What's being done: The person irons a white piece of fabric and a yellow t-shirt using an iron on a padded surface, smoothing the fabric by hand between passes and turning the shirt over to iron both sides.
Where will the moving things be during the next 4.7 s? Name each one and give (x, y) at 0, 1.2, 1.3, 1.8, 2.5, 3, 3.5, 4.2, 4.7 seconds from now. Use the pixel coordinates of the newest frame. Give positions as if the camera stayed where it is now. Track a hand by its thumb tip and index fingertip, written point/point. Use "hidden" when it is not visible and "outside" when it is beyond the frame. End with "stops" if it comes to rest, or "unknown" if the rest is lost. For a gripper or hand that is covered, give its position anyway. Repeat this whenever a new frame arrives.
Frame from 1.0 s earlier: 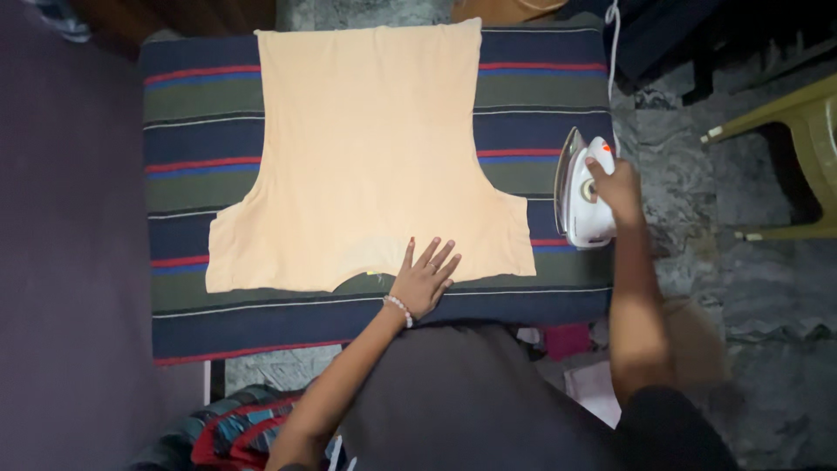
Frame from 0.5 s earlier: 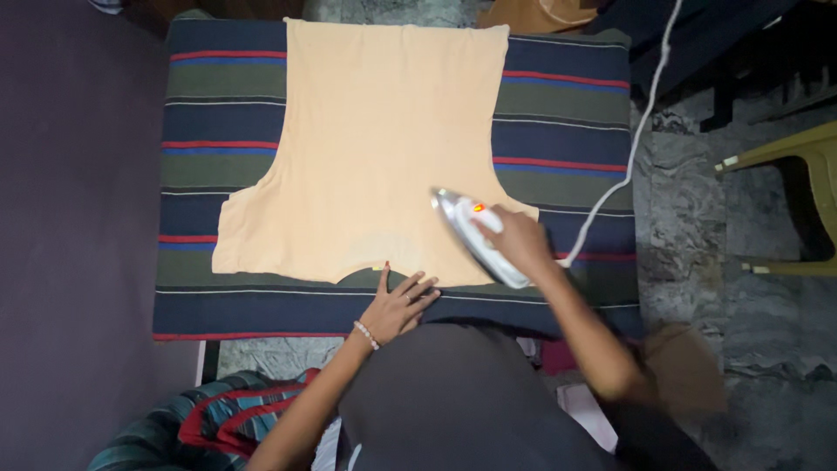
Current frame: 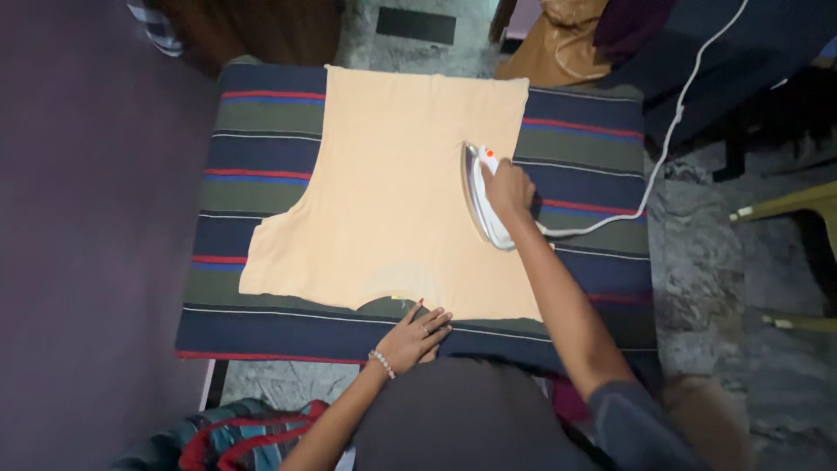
white electric iron: (488, 196) (433, 210) (423, 238) (402, 190) (350, 195) (344, 232) (344, 229) (338, 239) (329, 235)
left hand: (434, 351)/(448, 327) (263, 274)/(243, 273) (262, 275)/(250, 279) (256, 276)/(243, 289) (266, 241)/(257, 240) (267, 239)/(257, 236) (267, 271)/(238, 258) (258, 279)/(252, 291) (255, 284)/(251, 291)
right hand: (482, 168)/(499, 177) (414, 191)/(430, 195) (405, 222)/(420, 219) (389, 164)/(411, 171) (336, 171)/(358, 176) (326, 221)/(342, 212) (326, 218)/(352, 215) (315, 239)/(336, 226) (299, 230)/(325, 222)

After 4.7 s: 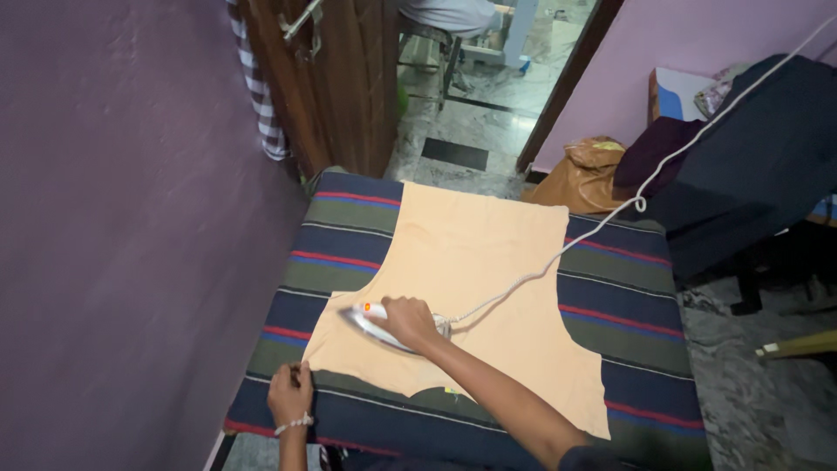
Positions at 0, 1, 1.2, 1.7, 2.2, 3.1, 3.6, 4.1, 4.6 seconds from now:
white electric iron: (391, 326) (374, 320) (375, 342) (365, 356) (390, 355) (512, 373) (433, 370) (555, 403) (474, 374)
left hand: (306, 363)/(300, 369) (299, 370)/(287, 376) (293, 372)/(286, 377) (272, 376)/(266, 377) (305, 371)/(271, 375) (306, 365)/(273, 369) (306, 362)/(274, 369) stops
right hand: (367, 317)/(388, 313) (354, 313)/(377, 306) (363, 347)/(383, 329) (352, 359)/(367, 340) (376, 354)/(395, 338) (501, 369)/(514, 355) (419, 373)/(446, 363) (548, 405)/(560, 388) (462, 375)/(484, 367)

